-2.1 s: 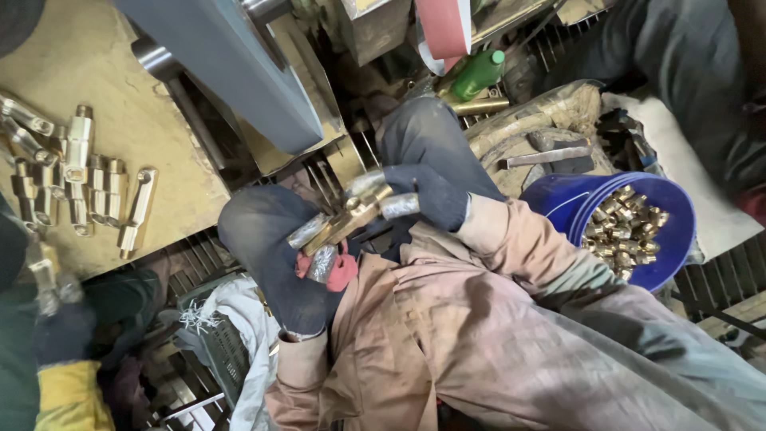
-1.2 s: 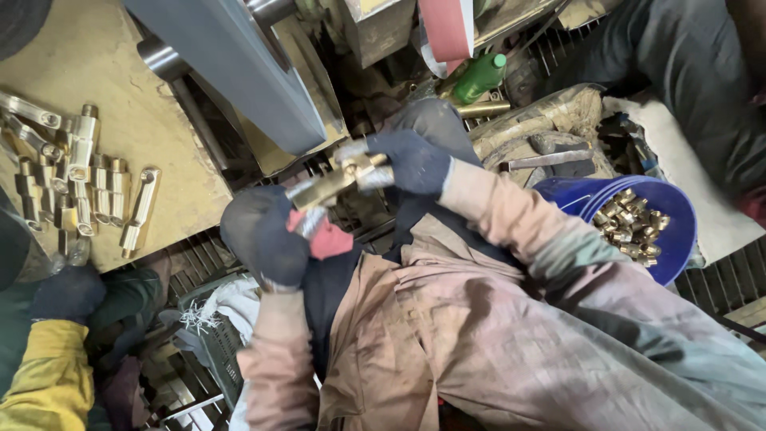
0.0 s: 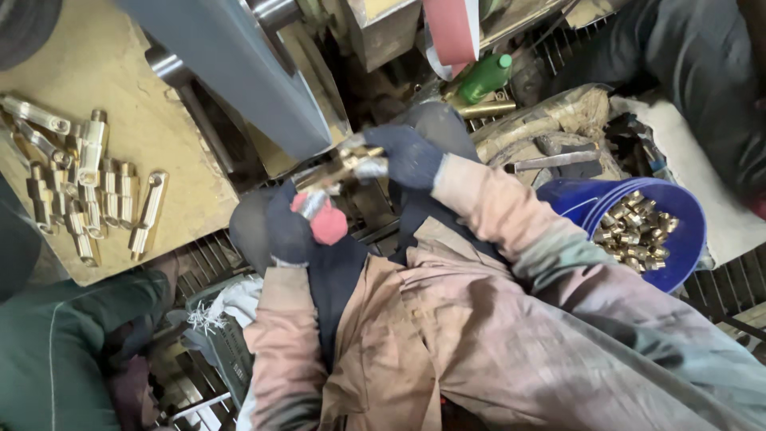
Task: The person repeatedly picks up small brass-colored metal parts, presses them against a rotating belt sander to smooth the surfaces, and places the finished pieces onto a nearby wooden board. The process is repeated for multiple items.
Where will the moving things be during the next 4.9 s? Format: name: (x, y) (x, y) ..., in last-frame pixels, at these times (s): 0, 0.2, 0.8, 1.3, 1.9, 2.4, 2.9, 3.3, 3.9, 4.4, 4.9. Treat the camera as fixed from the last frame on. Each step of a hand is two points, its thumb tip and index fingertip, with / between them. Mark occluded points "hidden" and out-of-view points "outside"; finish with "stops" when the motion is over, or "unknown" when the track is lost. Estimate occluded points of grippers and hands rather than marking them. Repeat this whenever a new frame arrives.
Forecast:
brass tap body: (336, 170) (359, 212) (359, 159) (344, 149) (347, 146) (338, 146) (335, 146) (345, 144) (346, 141) (339, 143) (389, 209)
small pink rag: (326, 221) (341, 258) (341, 210) (339, 193) (344, 191) (336, 189) (332, 189) (345, 188) (347, 189) (336, 186) (356, 248)
left hand: (314, 201)/(312, 184) (326, 234)/(325, 215) (333, 185)/(335, 171) (339, 174)/(342, 162) (344, 175)/(347, 163) (336, 172)/(339, 160) (331, 170)/(334, 159) (342, 171)/(346, 160) (343, 171)/(346, 159) (335, 167)/(339, 156) (350, 222)/(360, 204)
right hand: (358, 171)/(345, 147) (387, 224)/(371, 191) (374, 175)/(371, 147) (358, 154)/(360, 132) (364, 151)/(361, 124) (349, 144)/(348, 123) (346, 143)/(346, 130) (362, 140)/(364, 122) (363, 139)/(367, 126) (347, 139)/(355, 126) (418, 229)/(400, 193)

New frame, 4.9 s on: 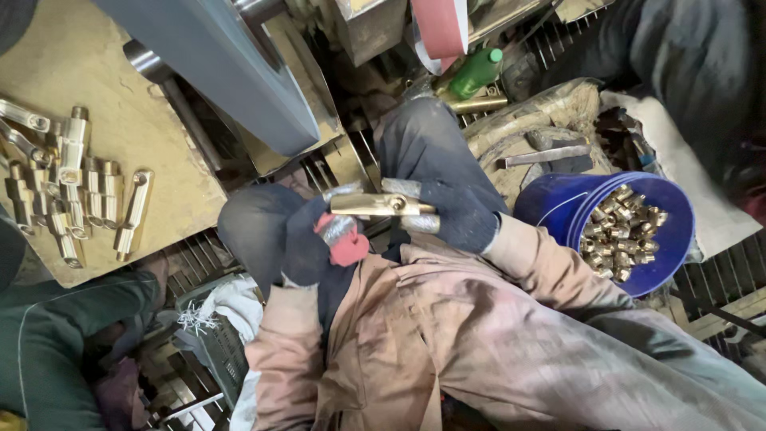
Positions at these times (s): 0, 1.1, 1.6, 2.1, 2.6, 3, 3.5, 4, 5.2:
brass tap body: (378, 206) (347, 150) (318, 145) (321, 150) (318, 148) (340, 197) (332, 186) (325, 174) (318, 252)
small pink rag: (345, 245) (333, 202) (317, 193) (316, 203) (316, 199) (327, 227) (322, 213) (317, 200) (300, 287)
left hand: (338, 219)/(348, 202) (313, 170)/(328, 165) (296, 161)/(317, 161) (290, 171)/(309, 170) (297, 173)/(314, 170) (309, 209)/(325, 202) (311, 201)/(321, 189) (308, 182)/(315, 169) (330, 268)/(303, 244)
right hand: (408, 226)/(389, 189) (366, 156)/(359, 130) (334, 140)/(327, 117) (340, 144)/(326, 125) (336, 136)/(334, 136) (370, 223)/(355, 193) (343, 219)/(336, 195) (333, 204)/(330, 183) (339, 249)/(319, 222)

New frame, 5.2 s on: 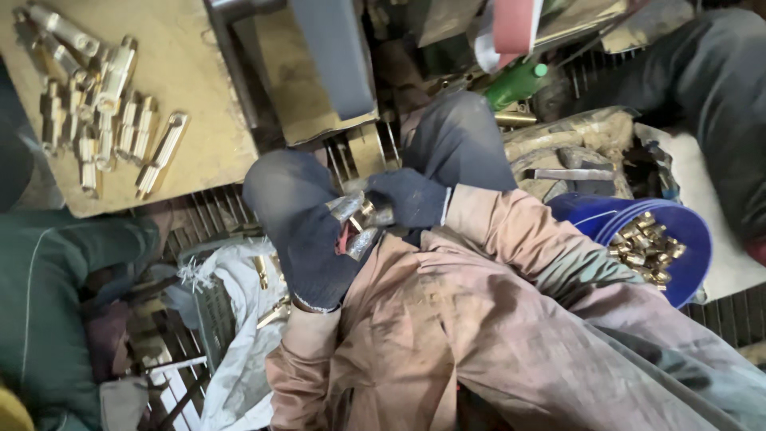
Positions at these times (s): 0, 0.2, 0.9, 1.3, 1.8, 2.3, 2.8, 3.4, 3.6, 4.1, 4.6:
brass tap body: (357, 215) (302, 231) (284, 307) hidden hidden hidden hidden hidden hidden hidden hidden
brass tap body: (144, 129) (144, 129) (144, 129) (144, 129) (144, 129) (144, 129) (144, 129) hidden hidden hidden (157, 106)
small pink rag: (343, 241) (290, 261) (285, 318) (271, 311) (254, 303) (265, 251) (189, 209) (137, 163) (121, 149) (138, 148) (156, 151)
left hand: (373, 229)/(356, 198) (323, 249)/(287, 214) (258, 296)/(260, 299) (286, 302)/(280, 310) (219, 290)/(228, 289) (281, 247)/(267, 240) (185, 191)/(174, 183) (160, 110)/(153, 101) (165, 107)/(145, 98) (174, 106)/(166, 98) (180, 95)/(181, 90)
right hand: (370, 221)/(355, 190) (372, 199)/(361, 168) (372, 197)/(364, 181) (365, 198)/(356, 180) (367, 196)/(365, 184) (374, 191)/(372, 176) stops

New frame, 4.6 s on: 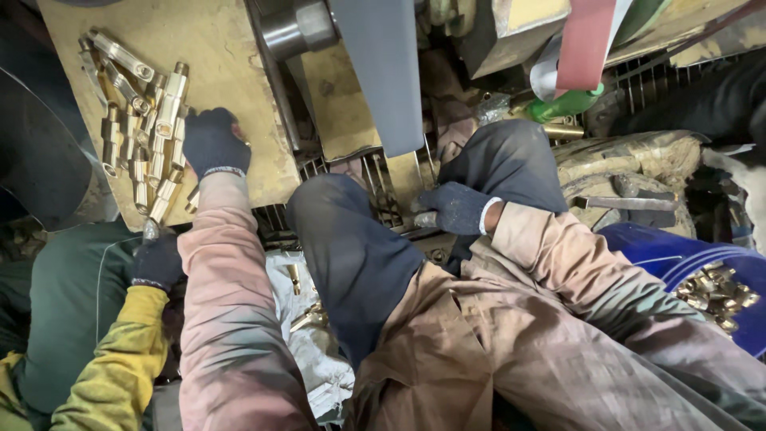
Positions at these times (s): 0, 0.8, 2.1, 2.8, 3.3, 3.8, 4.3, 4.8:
brass tap body: (206, 129) (224, 155) (438, 202) (421, 159) (412, 147) (412, 137) (434, 195) (430, 174)
small pink rag: (207, 181) (239, 192) (331, 271) (379, 203) (387, 189) (389, 184) (398, 239) (389, 218)
left hand: (230, 126)/(231, 121) (220, 171)/(206, 157) (344, 262)/(324, 238) (386, 193)/(389, 186) (393, 161)/(390, 158) (381, 144)/(397, 146) (407, 227)/(407, 220) (393, 212)/(396, 201)
right hand: (418, 221)/(416, 208) (424, 225)/(423, 210) (477, 221)/(460, 193) (471, 169)/(455, 150) (455, 133)/(447, 127) (449, 124)/(445, 126) (491, 206)/(471, 183) (488, 189)/(468, 162)

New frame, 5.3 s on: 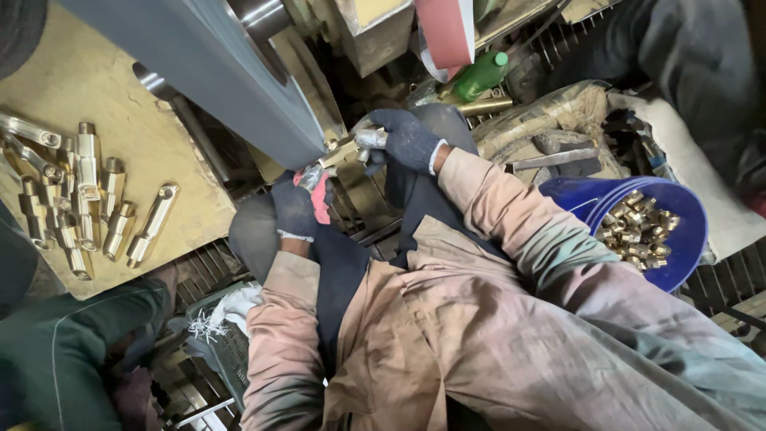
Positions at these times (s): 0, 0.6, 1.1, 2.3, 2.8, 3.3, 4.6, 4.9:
brass tap body: (342, 152) (336, 154) (348, 186) (311, 168) (305, 170) (333, 203) (338, 185) (324, 161)
small pink rag: (317, 199) (326, 191) (328, 221) (311, 212) (317, 206) (335, 257) (318, 236) (311, 206)
left hand: (316, 168)/(318, 166) (323, 160)/(343, 150) (330, 192)/(339, 183) (284, 182)/(292, 171) (300, 185)/(301, 178) (319, 230)/(323, 207) (302, 212)/(301, 207) (286, 177)/(292, 177)
right hand: (360, 134)/(355, 135) (344, 151)/(365, 146) (354, 199)/(361, 172) (337, 142)/(330, 145) (325, 135)/(319, 147) (361, 170)/(351, 171) (364, 185)/(346, 169) (343, 156)/(334, 144)

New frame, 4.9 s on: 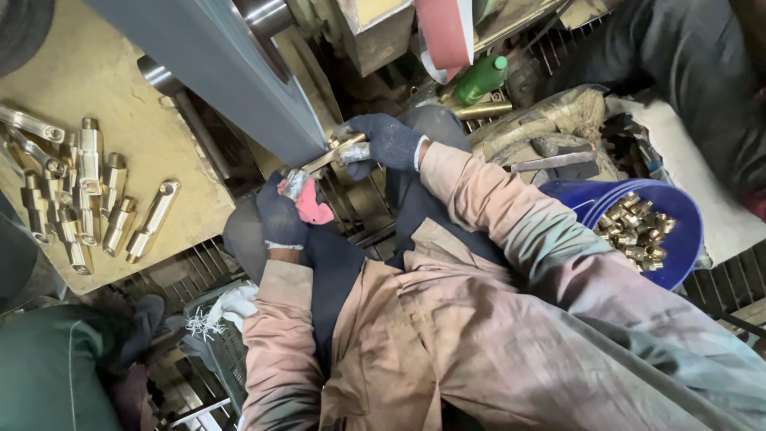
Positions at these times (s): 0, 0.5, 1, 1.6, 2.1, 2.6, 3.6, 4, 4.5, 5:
brass tap body: (324, 159) (327, 154) (330, 157) (304, 204) (294, 179) (297, 174) (358, 234) (366, 238) (327, 169) (321, 156)
small pink rag: (310, 204) (315, 191) (321, 189) (291, 251) (289, 220) (308, 211) (346, 284) (349, 285) (316, 220) (317, 203)
left hand: (286, 175)/(292, 175) (329, 175)/(323, 156) (348, 190)/(335, 165) (292, 224)/(280, 219) (297, 206)/(273, 194) (312, 199)/(306, 188) (349, 266)/(332, 240) (351, 259)/(335, 232) (316, 197)/(309, 181) (316, 183)/(316, 171)
right hand: (343, 153)/(334, 141) (336, 159)/(335, 140) (328, 169)/(340, 148) (340, 205)/(324, 190) (319, 163)/(311, 166) (317, 156)/(302, 156) (399, 224)/(367, 195) (392, 239)/(369, 210) (351, 164)/(338, 151) (340, 141)/(337, 139)

